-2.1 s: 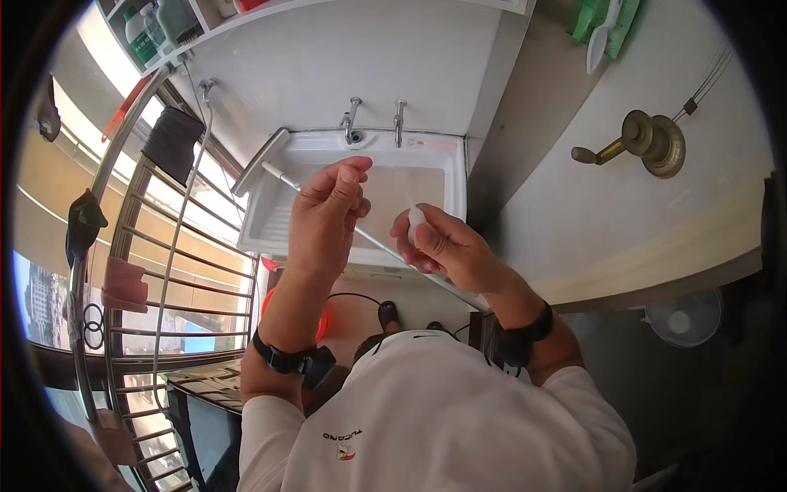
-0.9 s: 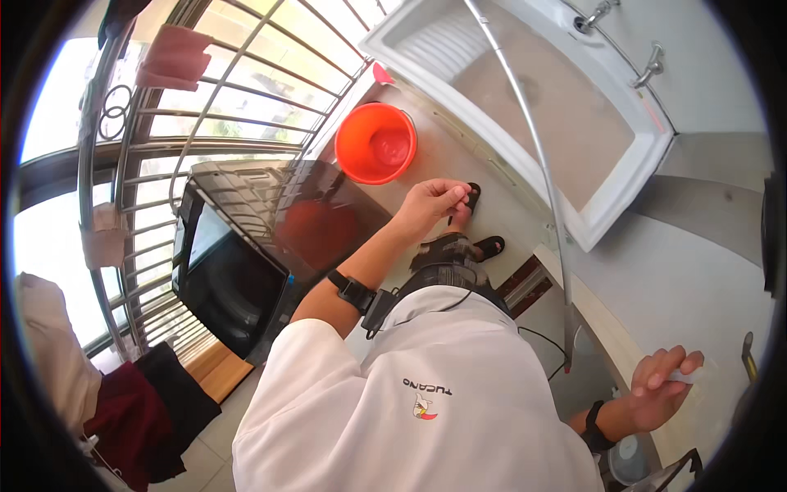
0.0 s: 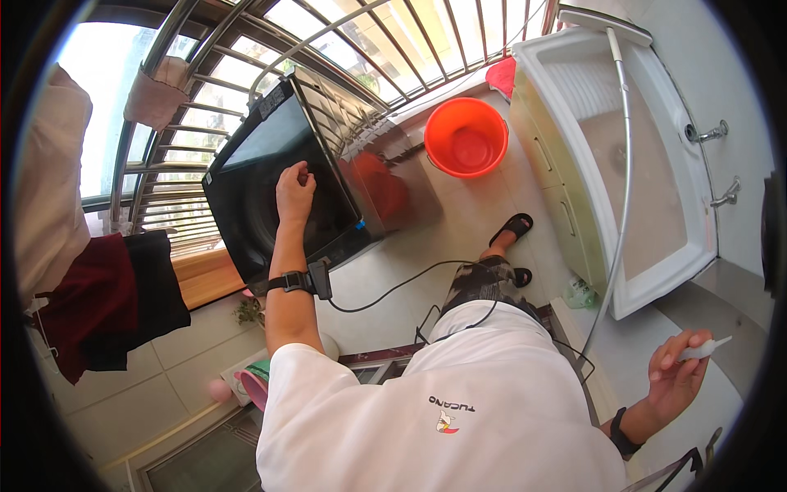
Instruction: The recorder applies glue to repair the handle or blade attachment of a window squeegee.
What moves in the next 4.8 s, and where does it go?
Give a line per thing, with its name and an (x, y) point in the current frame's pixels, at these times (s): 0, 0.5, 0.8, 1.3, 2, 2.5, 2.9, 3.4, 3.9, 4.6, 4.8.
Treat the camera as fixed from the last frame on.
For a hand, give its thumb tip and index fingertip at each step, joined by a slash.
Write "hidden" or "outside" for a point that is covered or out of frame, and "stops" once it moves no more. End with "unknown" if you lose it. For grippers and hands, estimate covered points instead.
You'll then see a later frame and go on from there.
small white glue bottle: (701, 349) (700, 351) (697, 348) (692, 349) (690, 344) (682, 353) (671, 360) (656, 337) (631, 273) (627, 258) (627, 257)
long-handled window squeegee: (630, 166) (630, 166) (630, 166) (630, 166) (630, 166) (630, 166) (630, 166) (630, 166) (630, 166) (616, 221) (616, 221)
left hand: (310, 175)/(305, 165) (305, 174)/(303, 169) (305, 174)/(304, 167) (306, 172)/(305, 162) (336, 185)/(337, 172) (364, 192)/(362, 183) (361, 191)/(359, 184) (361, 190)/(358, 185) (567, 281)/(563, 274) (599, 289)/(595, 307) (599, 288)/(595, 308)
right hand: (695, 360)/(690, 341) (693, 363)/(689, 341) (690, 360)/(686, 337) (686, 362)/(681, 338) (685, 357)/(679, 336) (681, 364)/(671, 342) (669, 372)/(660, 348) (655, 343)/(646, 323) (628, 272)/(627, 266) (624, 259)/(626, 253) (625, 258)/(627, 252)

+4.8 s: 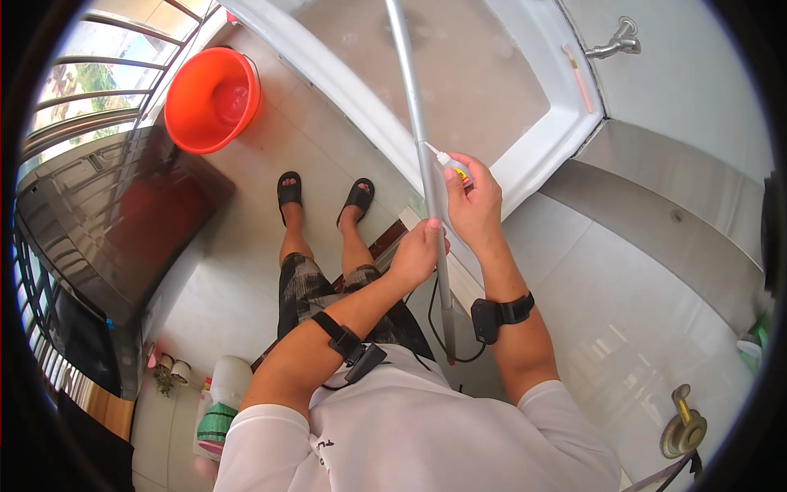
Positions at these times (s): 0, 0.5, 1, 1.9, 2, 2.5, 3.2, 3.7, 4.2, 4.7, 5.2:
long-handled window squeegee: (417, 121) (395, 128) (382, 130) (378, 130) (378, 130) (376, 130) (379, 129) (371, 132) (374, 135) (374, 133) (378, 128)

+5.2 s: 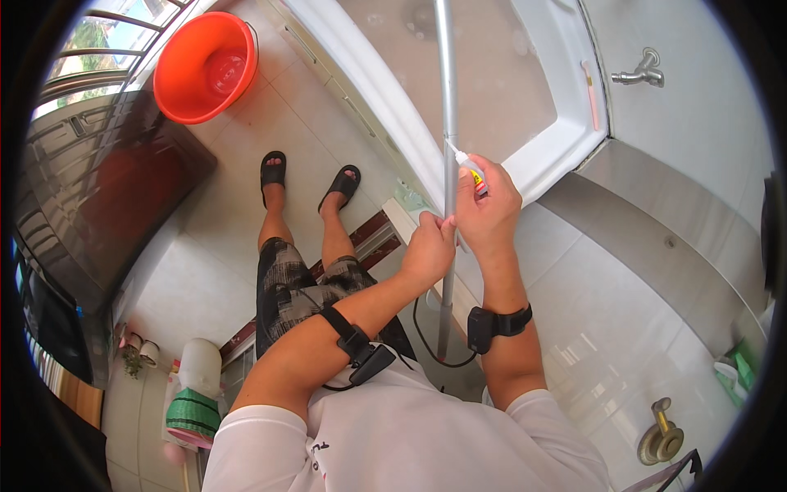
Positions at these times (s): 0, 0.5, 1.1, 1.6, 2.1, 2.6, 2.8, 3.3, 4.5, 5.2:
small white glue bottle: (473, 173) (473, 175) (482, 171) (483, 170) (482, 171) (510, 164) (563, 186) hidden hidden hidden
long-handled window squeegee: (449, 121) (451, 122) (449, 121) (448, 121) (446, 123) (453, 117) (411, 76) (406, 47) (408, 51) (424, 107)
left hand: (453, 217)/(437, 226) (451, 220)/(439, 226) (455, 217)/(438, 227) (454, 217)/(438, 227) (452, 218)/(438, 230) (460, 213)/(445, 225) (432, 209)/(428, 219) (423, 193)/(428, 204) (427, 197)/(428, 209) (435, 207)/(424, 215)
right hand: (467, 171)/(472, 157) (467, 174)/(472, 160) (475, 170)/(481, 156) (476, 168)/(482, 155) (476, 168)/(481, 157) (504, 165)/(504, 154) (564, 195)/(573, 169) unknown

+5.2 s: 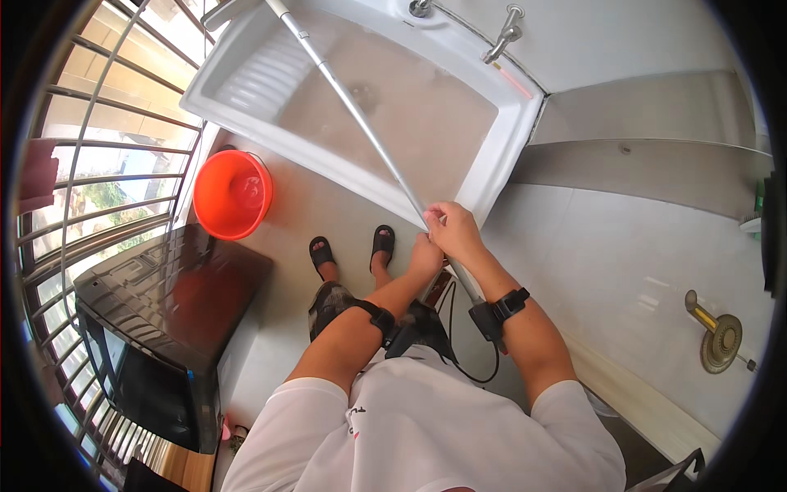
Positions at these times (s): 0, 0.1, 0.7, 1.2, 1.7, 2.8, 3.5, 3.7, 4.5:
long-handled window squeegee: (389, 164) (389, 165) (390, 163) (402, 162) (430, 150) (450, 292) (389, 147) (381, 147) (349, 118)
tiny pink glue cap: hidden hidden hidden hidden hidden hidden (300, 210) (356, 179) hidden
left hand: (436, 228)/(435, 238) (434, 229)/(434, 239) (435, 226)/(436, 237) (442, 226)/(440, 238) (304, 239)/(307, 242) (289, 232)/(288, 234) (299, 208)/(299, 207) (356, 179)/(354, 175) (382, 149)/(384, 146)
right hand: (427, 215)/(433, 215) (419, 203)/(427, 204) (413, 196)/(426, 201) (417, 194)/(430, 202) (444, 196)/(454, 207) (462, 223)/(487, 210) (417, 193)/(425, 200) (413, 192)/(422, 201) (406, 194)/(414, 200)

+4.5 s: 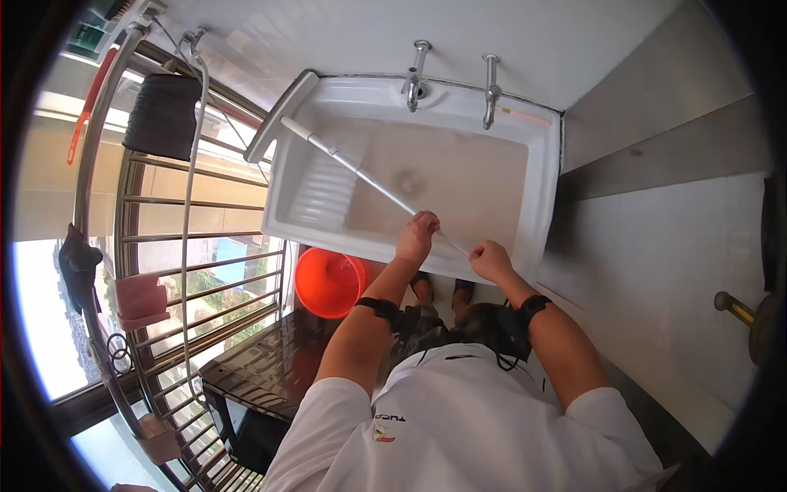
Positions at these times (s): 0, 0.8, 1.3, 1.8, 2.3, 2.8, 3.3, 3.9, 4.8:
long-handled window squeegee: (400, 203) (404, 208) (381, 200) (400, 203) (395, 200) stops
right hand: (468, 254)/(477, 256) (460, 248)/(470, 253) (457, 253)/(466, 258) (456, 244)/(467, 247) stops

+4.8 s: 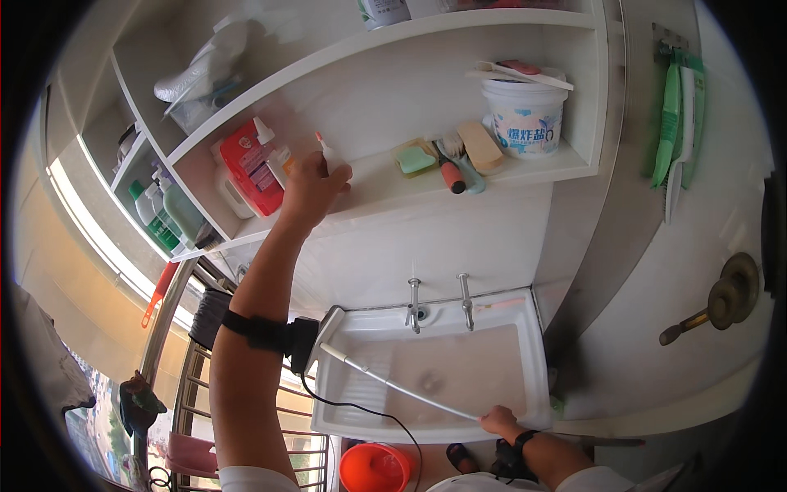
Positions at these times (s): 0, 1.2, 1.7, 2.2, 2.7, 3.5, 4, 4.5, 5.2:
small white glue bottle: (332, 160) (391, 108) (395, 120) (392, 112) (407, 113) stops
left hand: (347, 168)/(339, 172) (399, 110)/(387, 103) (397, 112)/(384, 115) (397, 108)/(380, 107) (415, 115)/(388, 113) (418, 117)/(399, 115) (416, 117)/(398, 117) (421, 118)/(404, 119) (414, 118)/(392, 116)

